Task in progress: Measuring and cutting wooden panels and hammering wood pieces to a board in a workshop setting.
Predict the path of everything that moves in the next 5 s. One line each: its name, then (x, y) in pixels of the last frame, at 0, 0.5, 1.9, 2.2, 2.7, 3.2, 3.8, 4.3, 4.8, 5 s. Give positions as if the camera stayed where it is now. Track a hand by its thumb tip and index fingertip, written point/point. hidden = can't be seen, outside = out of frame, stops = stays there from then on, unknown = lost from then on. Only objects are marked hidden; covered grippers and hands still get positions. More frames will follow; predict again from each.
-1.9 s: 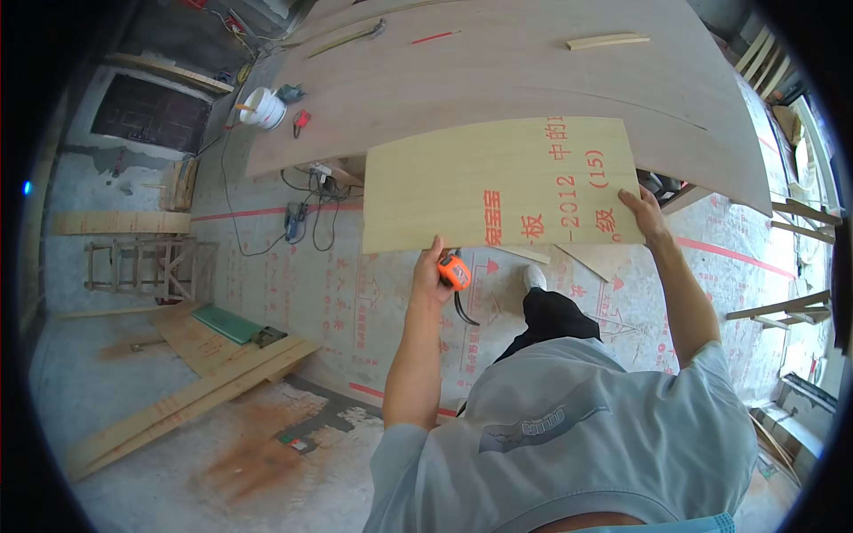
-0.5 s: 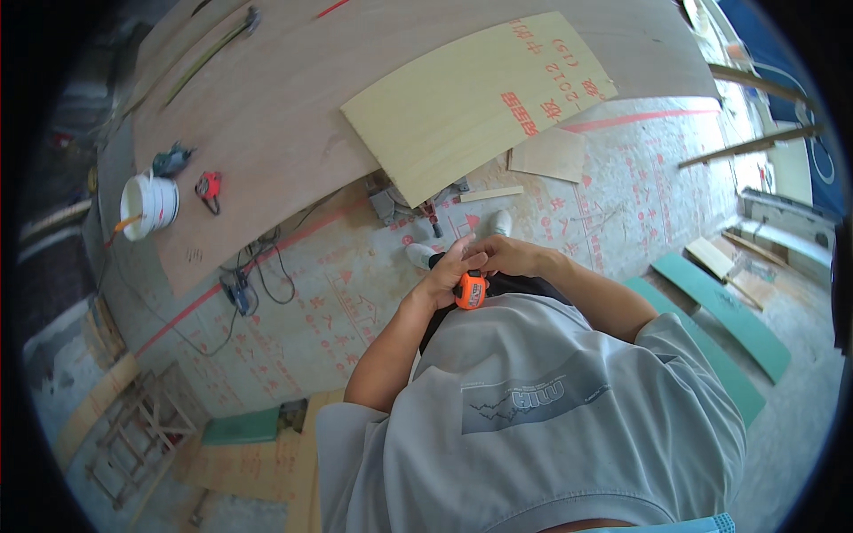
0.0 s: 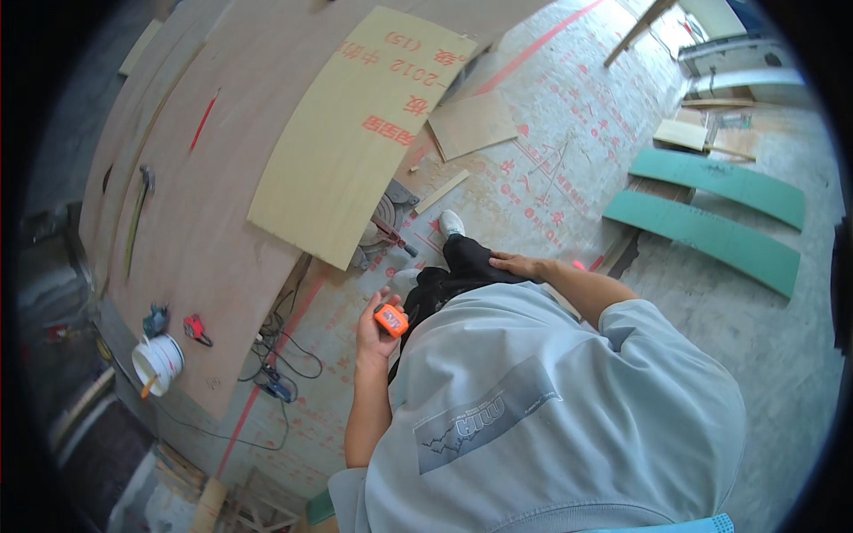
orange tape measure: (391, 320) (366, 309) (458, 373) (482, 373) (530, 368) (398, 298) (378, 298) (274, 332) stops
small wooden panel with stickers: (565, 304) (565, 304) (555, 303) (550, 299) (524, 268) (355, 218) (319, 189) stops
left hand: (374, 293)/(387, 292) (359, 277)/(373, 277) (458, 348)/(462, 360) (483, 353)/(483, 362) (544, 339)/(533, 329) (369, 268)/(394, 269) (369, 256)/(376, 237) (277, 302)/(279, 316) stops
right hand: (490, 261)/(489, 256) (506, 297)/(498, 289) (551, 338)/(559, 340) (541, 331)/(546, 330) (568, 323)/(563, 308) (489, 268)/(481, 239) (376, 265)/(365, 262) (407, 136)/(420, 130) (421, 141)/(429, 140) (423, 132)/(422, 126)

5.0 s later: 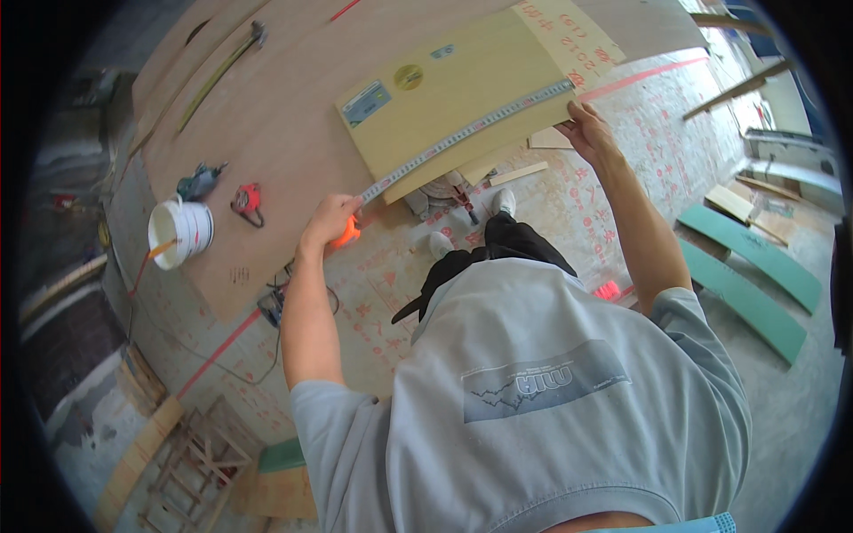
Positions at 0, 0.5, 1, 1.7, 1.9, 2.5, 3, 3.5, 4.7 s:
orange tape measure: (345, 231) (412, 246) (444, 296) (463, 306) (466, 295) (532, 261) (559, 242) (587, 218) (583, 304)
small wooden panel with stickers: (453, 107) (676, 234) (582, 323) (568, 335) (563, 319) stops
squarish wooden panel with a ragged edge: (549, 137) (549, 137) (549, 137) (549, 137) (549, 137) (555, 128) (615, 114) (690, 198) (707, 269)
left hand: (360, 198)/(356, 215) (423, 211)/(428, 231) (463, 271)/(458, 288) (472, 284)/(470, 300) (473, 272)/(473, 288) (516, 241)/(527, 258) (551, 222)/(556, 241) (607, 204)/(599, 223) (618, 280)/(603, 306)
right hand: (572, 101)/(568, 97) (697, 324)/(702, 311) (589, 348)/(593, 345) (565, 355)/(565, 355) (570, 289)/(568, 291) (565, 148)/(560, 155) (615, 141)/(615, 135) (691, 237)/(688, 228) (719, 309)/(722, 303)

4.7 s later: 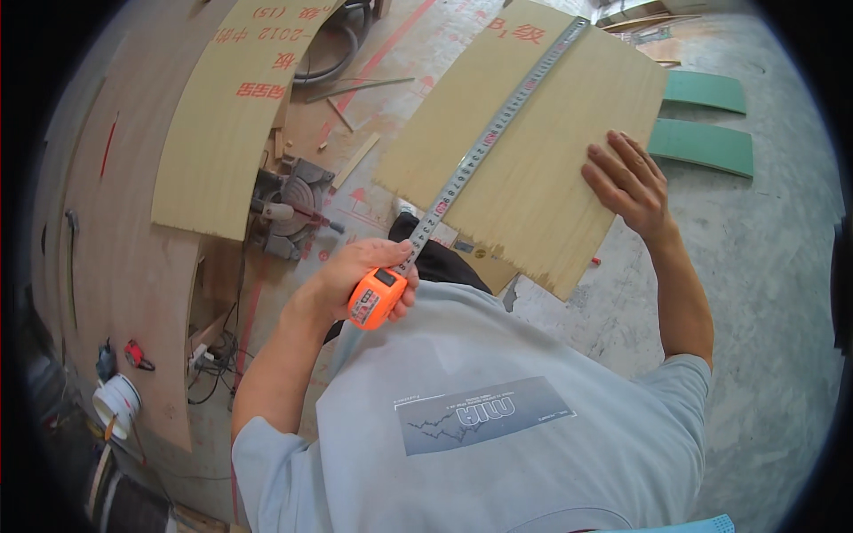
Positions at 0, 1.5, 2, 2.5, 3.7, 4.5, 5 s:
orange tape measure: (376, 297) (369, 262) (365, 311) (386, 364) (397, 382) (392, 392) (260, 384)
squarish wooden panel with a ragged edge: (526, 144) (522, 288) (508, 344) (500, 332) (484, 327) (484, 356) hidden
left hand: (406, 241)/(410, 279) (389, 225)/(390, 251) (387, 284)/(384, 306) (398, 334)/(398, 353) (400, 356)/(404, 371) (385, 362)/(394, 372) (239, 361)/(257, 365)
right hand: (598, 177)/(592, 170) (523, 296)/(526, 300) (508, 360)/(507, 364) (494, 346)/(493, 352) (490, 349)/(494, 354) (477, 302)/(474, 306) (179, 185)/(179, 172)

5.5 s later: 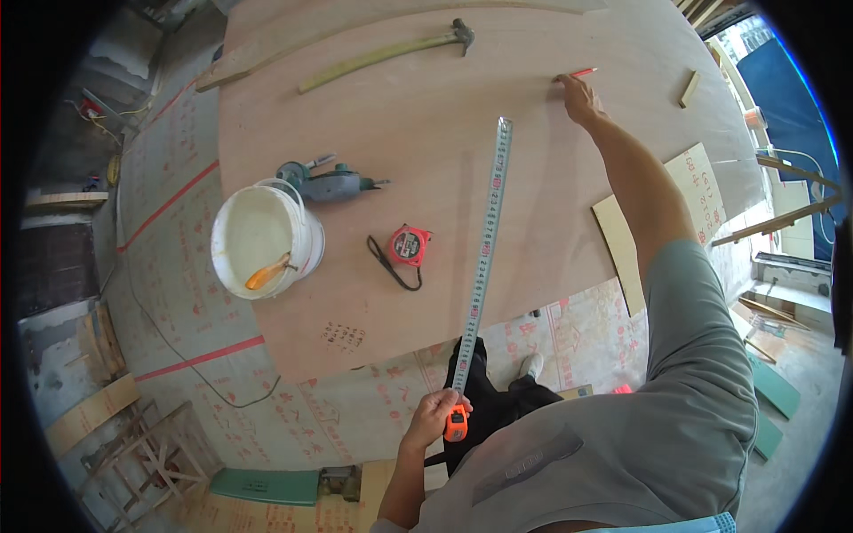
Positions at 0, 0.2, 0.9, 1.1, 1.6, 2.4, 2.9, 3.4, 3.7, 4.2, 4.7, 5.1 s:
long yellow wooden panel with red print: (660, 220) (660, 220) (638, 210) (634, 216) (612, 235) (614, 246) stops
orange tape measure: (456, 422) (462, 411) (526, 359) (517, 350) (491, 328) (512, 327) (514, 336) (511, 340) (502, 344) (497, 346) (502, 351) (489, 376)
red pencil: (577, 73) (605, 119) (663, 289) (660, 296) (653, 313) (650, 257) (649, 249) (702, 196) (702, 175) (694, 172) (708, 169) (596, 182)
left hand: (454, 391)/(465, 405) (462, 380)/(472, 394) (564, 326)/(567, 344) (571, 321)/(570, 332) (541, 306)/(539, 317) (552, 304)/(548, 317) (550, 313)/(547, 319) (542, 316)/(541, 324) (540, 315)/(541, 324) (537, 316)/(537, 325) (545, 324)/(541, 331) (537, 341)/(522, 326)
right hand: (563, 89)/(555, 78) (572, 91)/(566, 85) (659, 255)/(656, 262) (645, 265)/(642, 266) (635, 282)/(630, 283) (619, 221)/(624, 234) (623, 213)/(625, 222) (708, 170)/(690, 182) (692, 163)/(685, 165) (681, 164)/(677, 168) (691, 158)/(685, 159) (583, 187)/(580, 181)

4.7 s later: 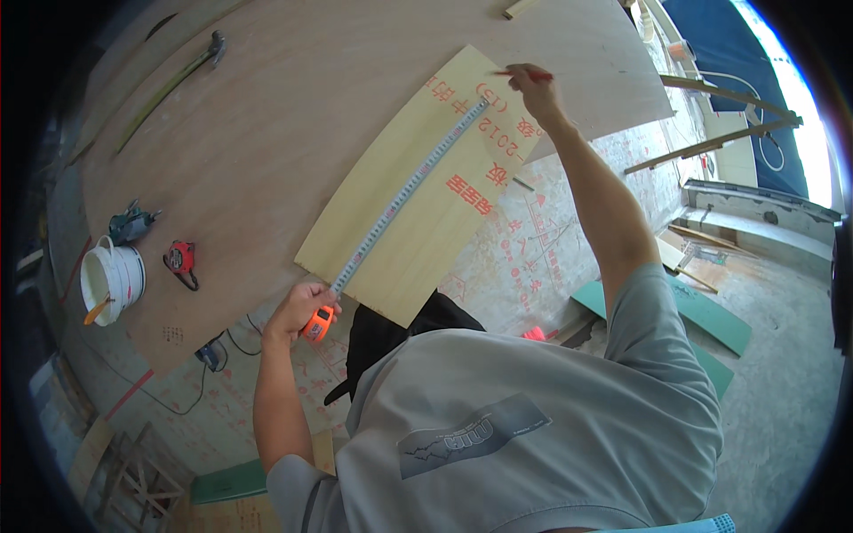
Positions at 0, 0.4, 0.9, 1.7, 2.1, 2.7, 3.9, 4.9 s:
long yellow wooden panel with red print: (417, 189) (417, 189) (421, 187) (469, 301) (412, 294) (363, 265) (356, 258) (355, 256)
orange tape measure: (317, 322) (300, 350) (351, 336) (222, 240) (194, 246) hidden hidden hidden
red pencil: (522, 75) (340, 137) (329, 144) (329, 144) (329, 144) hidden hidden hidden
left hand: (331, 294)/(332, 301) (302, 316)/(305, 300) (347, 300)/(355, 294) (271, 260)/(249, 250) (387, 357)/(367, 337) (365, 292)/(370, 291) (366, 278)/(368, 274) (363, 279)/(367, 273)
right hand: (507, 70)/(502, 73) (349, 142)/(345, 137) (472, 148)/(497, 133) (513, 327)/(506, 310) (424, 310)/(418, 303) (380, 281)/(376, 283) (423, 210)/(424, 203) (433, 215)/(426, 209)

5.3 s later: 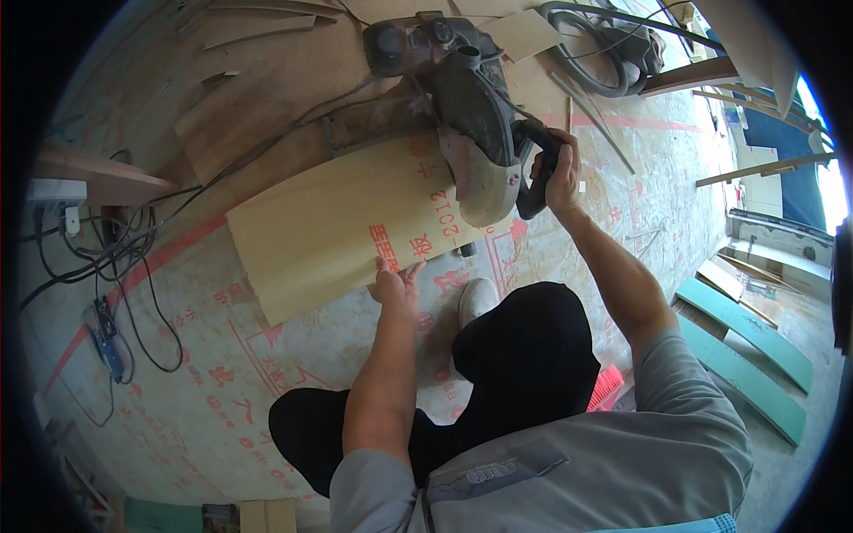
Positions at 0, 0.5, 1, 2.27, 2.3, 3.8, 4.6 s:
long yellow wooden panel with red print: (363, 220) (365, 217) (387, 247) (364, 216) (364, 216) (355, 224) (352, 227)
miter saw: (475, 131) (483, 99) (476, 55) (481, 61) (482, 61) (477, 128) (478, 133)
left hand: (373, 258)/(383, 250) (378, 256)/(385, 251) (364, 266)/(372, 267) (357, 257)/(376, 247) stops
right hand: (570, 143)/(548, 132) (574, 62)/(553, 70) (544, 204)/(552, 165) (566, 5)/(557, 7) outside (583, 109)/(554, 104) (580, 125)/(554, 116)

